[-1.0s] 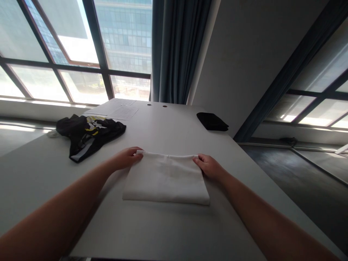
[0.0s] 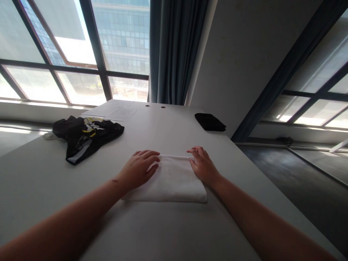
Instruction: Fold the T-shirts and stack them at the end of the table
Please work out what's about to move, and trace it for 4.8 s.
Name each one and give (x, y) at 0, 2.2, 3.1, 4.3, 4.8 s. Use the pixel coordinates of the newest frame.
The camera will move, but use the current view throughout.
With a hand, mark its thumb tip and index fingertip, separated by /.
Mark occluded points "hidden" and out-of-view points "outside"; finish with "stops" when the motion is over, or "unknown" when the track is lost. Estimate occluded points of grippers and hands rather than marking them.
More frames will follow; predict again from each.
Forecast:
white T-shirt: (165, 178) (157, 194) stops
left hand: (156, 165)/(159, 162) (154, 162)/(151, 166) (153, 162)/(153, 164) (153, 164)/(152, 168) (153, 164)/(151, 167)
right hand: (191, 159)/(187, 152) (187, 170)/(179, 162) (183, 178)/(177, 174) (183, 179)/(177, 175) (181, 179)/(173, 168)

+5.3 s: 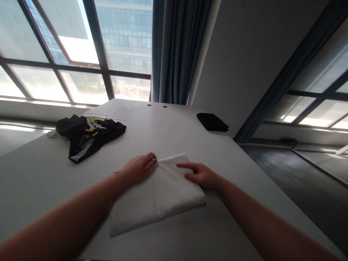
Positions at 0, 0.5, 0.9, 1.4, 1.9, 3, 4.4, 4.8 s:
white T-shirt: (158, 193) (157, 195) (155, 194) (161, 197) (166, 196) (194, 125) hidden (214, 119)
left hand: (156, 160)/(156, 163) (159, 165)/(158, 165) (158, 162)/(157, 165) (157, 164)/(153, 171) (157, 165)/(154, 171) (154, 170)/(153, 173) (156, 167)/(155, 171) (155, 167)/(155, 171)
right hand: (184, 177)/(176, 166) (185, 176)/(176, 170) (179, 178)/(173, 172) (186, 175)/(179, 169) (192, 171)/(185, 167) (197, 81)/(194, 82) unknown

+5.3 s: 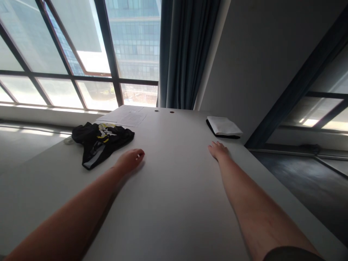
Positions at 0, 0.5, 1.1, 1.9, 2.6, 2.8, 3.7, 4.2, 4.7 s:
black T-shirt with yellow and white print: (108, 140) (108, 138) (116, 140) (123, 146) (135, 151) (145, 153) (149, 153) (149, 153) (158, 151)
black T-shirt with grey markings: (84, 133) (84, 133) (84, 133) (91, 139) (102, 157) (106, 156) (102, 154) (95, 160) (99, 161)
left hand: (142, 157)/(143, 156) (114, 151)/(113, 146) (130, 144)/(133, 142) (112, 146)/(107, 144) (140, 159)/(147, 157) (146, 160)/(153, 153) (91, 138)/(90, 138) (126, 146)/(131, 142) (156, 170)/(164, 165)
right hand: (209, 145)/(212, 142) (201, 162)/(200, 155) (192, 168)/(189, 159) (192, 169)/(189, 160) (192, 169)/(189, 160) (192, 169)/(188, 160) (181, 181)/(173, 172) (181, 180)/(173, 173) (180, 174)/(172, 162)

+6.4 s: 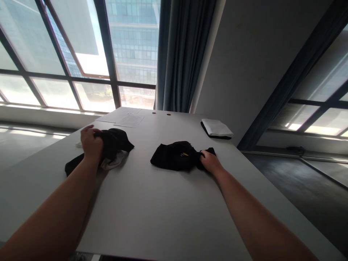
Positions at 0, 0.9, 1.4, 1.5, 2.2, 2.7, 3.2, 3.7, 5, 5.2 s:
black T-shirt with yellow and white print: (179, 156) (179, 156) (179, 156) (178, 156) (178, 156) (178, 156) (178, 155) (179, 156) (175, 157) (172, 154)
black T-shirt with grey markings: (103, 149) (93, 147) (90, 146) (88, 146) (83, 146) stops
left hand: (102, 137)/(104, 133) (107, 147)/(103, 143) (121, 151)/(116, 146) (117, 151)/(112, 146) (112, 142)/(100, 138) (108, 147)/(104, 139) (108, 147)/(106, 144) (110, 147)/(104, 140) (148, 158)/(143, 162) (138, 151)/(134, 156)
right hand: (200, 155)/(199, 157) (199, 155)/(198, 158) (198, 155)/(197, 158) (197, 155)/(197, 158) (197, 155)/(197, 159) (197, 155)/(197, 159) (196, 155)/(196, 158) (197, 155)/(196, 158) (193, 161)/(194, 159) (197, 159)/(199, 153)

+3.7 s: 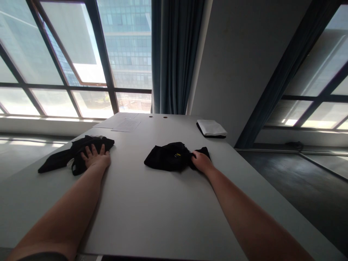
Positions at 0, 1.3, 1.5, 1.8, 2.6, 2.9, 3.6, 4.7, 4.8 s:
black T-shirt with yellow and white print: (174, 157) (171, 158) (167, 156) (163, 154) (155, 154) (157, 158) (156, 161) (153, 159) (153, 159)
left hand: (108, 152)/(102, 146) (144, 161)/(140, 165) (134, 154)/(131, 159) (125, 149)/(122, 154) (153, 165)/(153, 166) (152, 162)/(148, 166) (146, 162)/(144, 162) (142, 160)/(146, 155) (137, 157)/(141, 153)
right hand: (191, 155)/(191, 158) (187, 161)/(189, 159) (192, 158)/(194, 153) (191, 155)/(192, 152) (173, 174)/(170, 167) (179, 157)/(184, 161) (181, 157)/(181, 159) (175, 174)/(168, 164) (175, 174)/(173, 171)

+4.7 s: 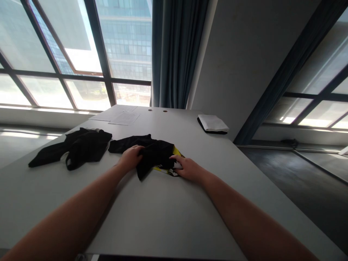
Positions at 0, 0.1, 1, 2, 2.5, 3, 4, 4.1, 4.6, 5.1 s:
black T-shirt with yellow and white print: (153, 154) (153, 154) (164, 158) (167, 156) (169, 157) (159, 159) (158, 152) (158, 150) (163, 173) (167, 164)
left hand: (141, 155)/(145, 150) (136, 152)/(140, 148) (134, 144)/(129, 140) (151, 157)/(151, 157) (145, 148)/(145, 149) (137, 145)/(137, 144) (141, 160)/(146, 154) (137, 156)/(140, 151) (135, 144)/(136, 143) (145, 151)/(146, 143)
right hand: (176, 170)/(169, 160) (176, 170)/(173, 167) (190, 147)/(183, 149) (192, 153)/(191, 139) (193, 152)/(195, 133) (187, 159)/(177, 149) (180, 164)/(177, 161) (179, 165)/(176, 159) (176, 215)/(176, 218) (174, 172)/(166, 161)

